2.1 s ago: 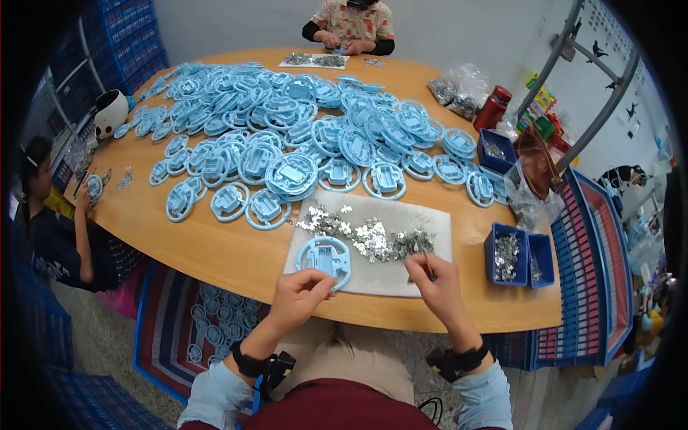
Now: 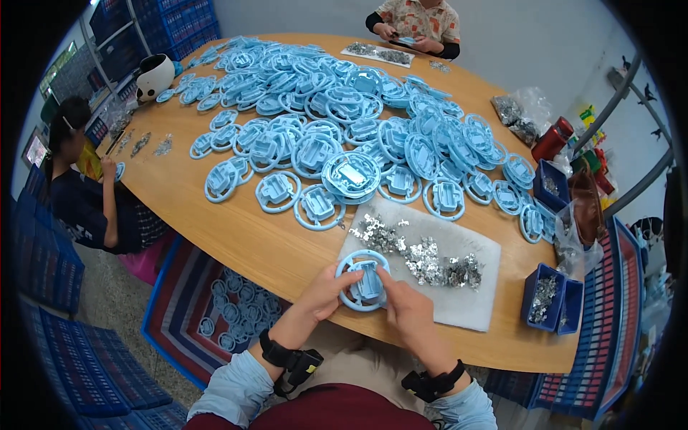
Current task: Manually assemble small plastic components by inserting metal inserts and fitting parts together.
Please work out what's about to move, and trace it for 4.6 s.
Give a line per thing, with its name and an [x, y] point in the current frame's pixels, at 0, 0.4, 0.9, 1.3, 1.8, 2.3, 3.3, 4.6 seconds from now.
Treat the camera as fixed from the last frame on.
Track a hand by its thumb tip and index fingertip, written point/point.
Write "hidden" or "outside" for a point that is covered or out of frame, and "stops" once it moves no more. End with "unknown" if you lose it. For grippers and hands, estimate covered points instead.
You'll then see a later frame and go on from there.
light blue plastic wheel-shaped part: [363, 279] [367, 282] [368, 276] [395, 271] [412, 287] [415, 278] [385, 269] [412, 285]
left hand: [362, 271]/[368, 265] [364, 271]/[367, 267] [362, 271]/[364, 264] [363, 249]/[373, 246] [378, 259]/[391, 253] [374, 247]/[388, 240] [359, 259]/[357, 233] outside/[459, 419]
right hand: [388, 296]/[384, 270] [389, 299]/[377, 276] [369, 293]/[371, 286] [390, 282]/[398, 259] [421, 279]/[409, 265] [427, 276]/[416, 256] [429, 259]/[433, 252] [587, 172]/[577, 169]

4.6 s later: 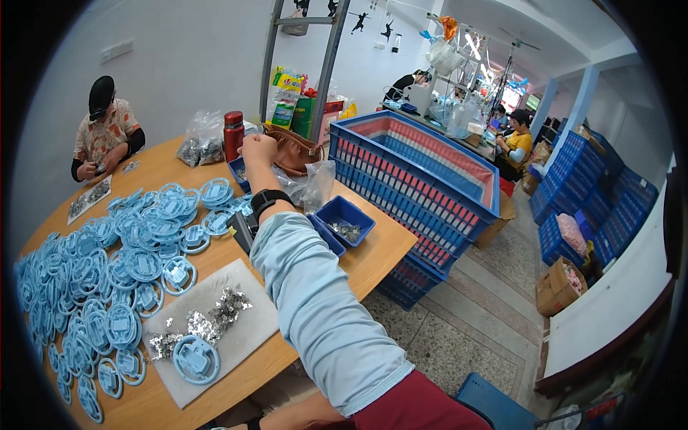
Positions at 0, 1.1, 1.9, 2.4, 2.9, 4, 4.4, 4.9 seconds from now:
thin metal rod tool: hidden [237, 128] hidden hidden [180, 132] [173, 352] [200, 428] hidden
left hand: [365, 403]/[368, 376] [353, 420]/[358, 389] [355, 402]/[357, 374] unknown
right hand: [252, 136]/[243, 144] [221, 136]/[221, 137] [204, 159]/[204, 162] [165, 191]/[166, 193] [160, 146]/[157, 150] [155, 274]/[156, 272] outside/[185, 424] outside

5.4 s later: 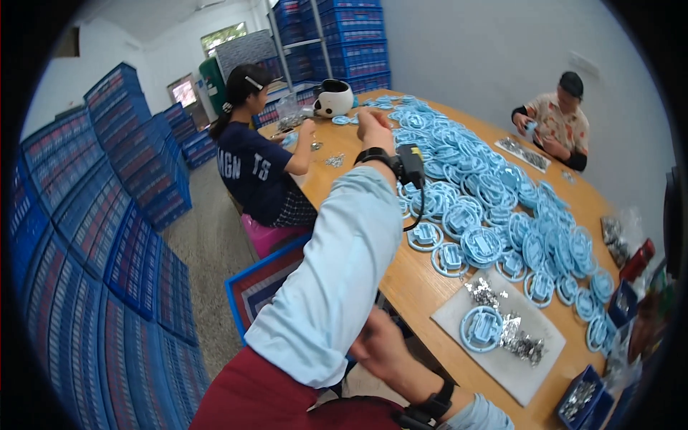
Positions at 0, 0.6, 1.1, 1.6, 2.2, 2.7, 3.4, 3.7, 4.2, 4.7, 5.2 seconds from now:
thin metal rod tool: hidden hidden [354, 346] [369, 329] [408, 259] [416, 279] [430, 314] [454, 310] [388, 333] [275, 354] [194, 367]
left hand: [364, 106]/[374, 111] [371, 122]/[385, 127] [352, 92]/[364, 99] [354, 109]/[367, 116] [407, 138]/[413, 141] [457, 165]/[460, 170] [459, 196]/[461, 201] [457, 201]/[459, 204] [451, 222]/[449, 222] [443, 246]/[442, 247] [482, 276]/[482, 276]
right hand: [361, 304]/[338, 301] [305, 314]/[281, 312] [318, 363]/[307, 364] [337, 339]/[323, 341] [390, 270]/[397, 268] [397, 280]/[393, 293] [418, 311]/[424, 318] [430, 303]/[427, 314] [418, 275]/[417, 268] [265, 380]/[298, 381] [221, 380]/[220, 373]

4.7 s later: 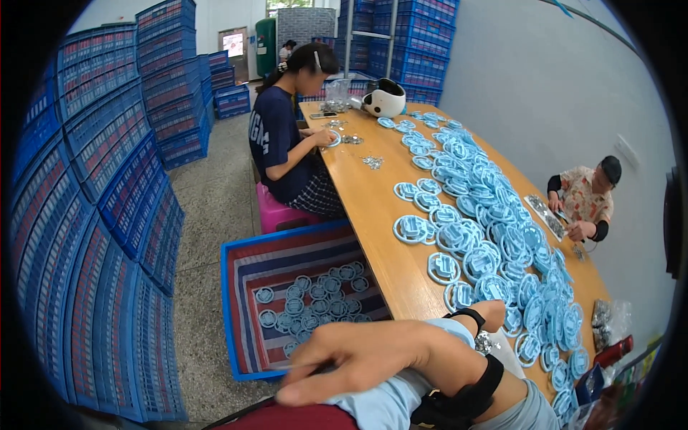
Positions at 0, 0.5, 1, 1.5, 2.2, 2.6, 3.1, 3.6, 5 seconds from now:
thin metal rod tool: [298, 365] [193, 358] hidden hidden hidden hidden hidden hidden hidden
left hand: [454, 282]/[452, 283] [481, 321]/[480, 321] [498, 277]/[489, 274] [479, 224]/[478, 233] [472, 252]/[465, 257] [477, 271]/[469, 270] [467, 225]/[469, 231] [461, 247]/[463, 253] [485, 262]/[484, 270]
right hand: [288, 396]/[312, 395] [224, 380]/[220, 368] [166, 390]/[170, 384] [453, 317]/[446, 314] [433, 303]/[435, 306] [451, 276]/[448, 283] [404, 344]/[407, 340] [414, 352]/[416, 348] [406, 361]/[407, 355]

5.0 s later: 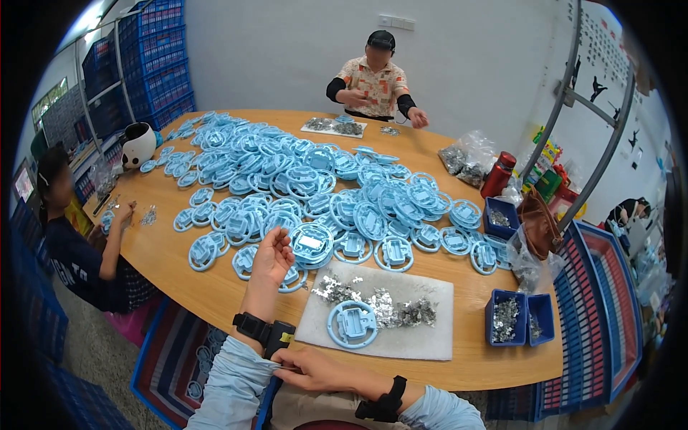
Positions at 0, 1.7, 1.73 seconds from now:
left hand: [277, 226]/[283, 232] [300, 216]/[306, 219] [306, 215]/[312, 218]
right hand: [279, 374]/[276, 367] [279, 351]/[281, 346] [283, 351]/[285, 347]

